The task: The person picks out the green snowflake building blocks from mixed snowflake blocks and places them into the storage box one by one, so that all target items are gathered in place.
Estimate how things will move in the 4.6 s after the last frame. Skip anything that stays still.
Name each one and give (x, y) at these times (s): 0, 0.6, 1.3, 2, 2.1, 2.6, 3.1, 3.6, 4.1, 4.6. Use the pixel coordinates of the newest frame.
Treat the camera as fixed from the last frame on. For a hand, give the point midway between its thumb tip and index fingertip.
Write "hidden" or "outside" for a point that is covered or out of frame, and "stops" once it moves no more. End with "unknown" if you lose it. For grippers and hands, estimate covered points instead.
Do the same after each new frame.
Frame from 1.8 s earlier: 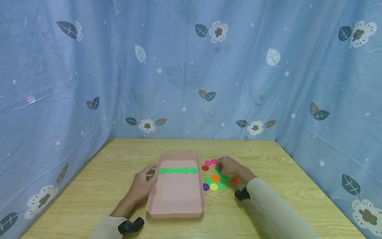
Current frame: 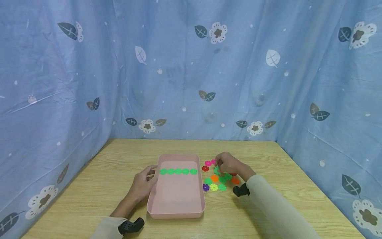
green snowflake block: (217, 170) (200, 161) (173, 168) (165, 179) stops
right hand: (218, 170) (201, 161) (174, 167) (168, 177) (168, 177) (167, 175) (169, 172) (181, 163) (199, 164) (206, 176)

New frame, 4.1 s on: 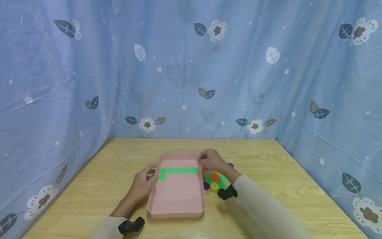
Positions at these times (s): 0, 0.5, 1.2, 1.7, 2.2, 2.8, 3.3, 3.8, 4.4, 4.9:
green snowflake block: (208, 179) (208, 179) (208, 179) (208, 176) (207, 171) (200, 164) (189, 163) (179, 167) (173, 175) (170, 176)
right hand: (199, 163) (206, 175) (208, 182) (210, 176) (209, 170) (200, 163) (190, 162) (180, 166) (176, 174) (173, 174)

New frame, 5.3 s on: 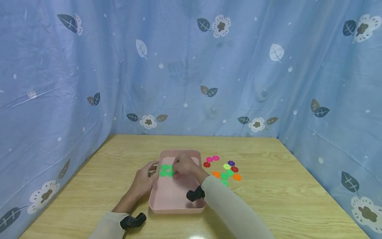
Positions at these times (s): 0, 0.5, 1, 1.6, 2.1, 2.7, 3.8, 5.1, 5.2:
green snowflake block: (224, 176) (224, 176) (224, 176) (224, 176) (224, 176) (226, 176) (205, 165) (181, 168) (181, 170)
right hand: (174, 170) (176, 165) (199, 158) (221, 170) (223, 178) (224, 180) (205, 164) (184, 167) (183, 168)

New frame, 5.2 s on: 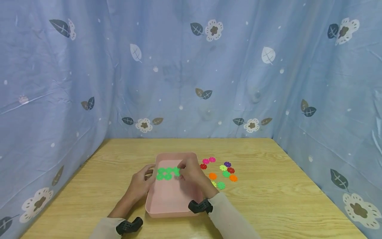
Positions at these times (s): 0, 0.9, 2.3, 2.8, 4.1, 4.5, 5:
green snowflake block: (226, 174) (226, 174) (226, 174) (226, 174) (222, 168) (218, 164) (205, 160)
right hand: (179, 170) (178, 171) (215, 166) (224, 170) (224, 171) (218, 164) (206, 159)

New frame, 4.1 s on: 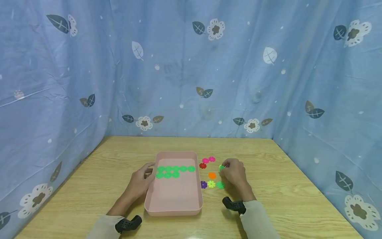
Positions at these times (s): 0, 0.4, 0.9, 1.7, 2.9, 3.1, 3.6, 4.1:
green snowflake block: (222, 168) (217, 163) (205, 159) (187, 168) (183, 175) stops
right hand: (224, 170) (218, 163) (206, 158) (189, 167) (188, 175) (188, 174) (184, 171) (193, 164)

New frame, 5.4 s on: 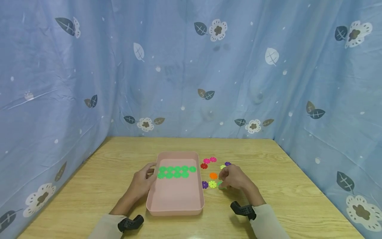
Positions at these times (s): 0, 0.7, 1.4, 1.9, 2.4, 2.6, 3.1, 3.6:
green snowflake block: (221, 184) (221, 182) (218, 180) (213, 172) (202, 168) (199, 167) (193, 171) (193, 174)
right hand: (220, 184) (222, 185) (220, 177) (214, 170) (204, 166) (200, 165) (194, 169) (193, 172)

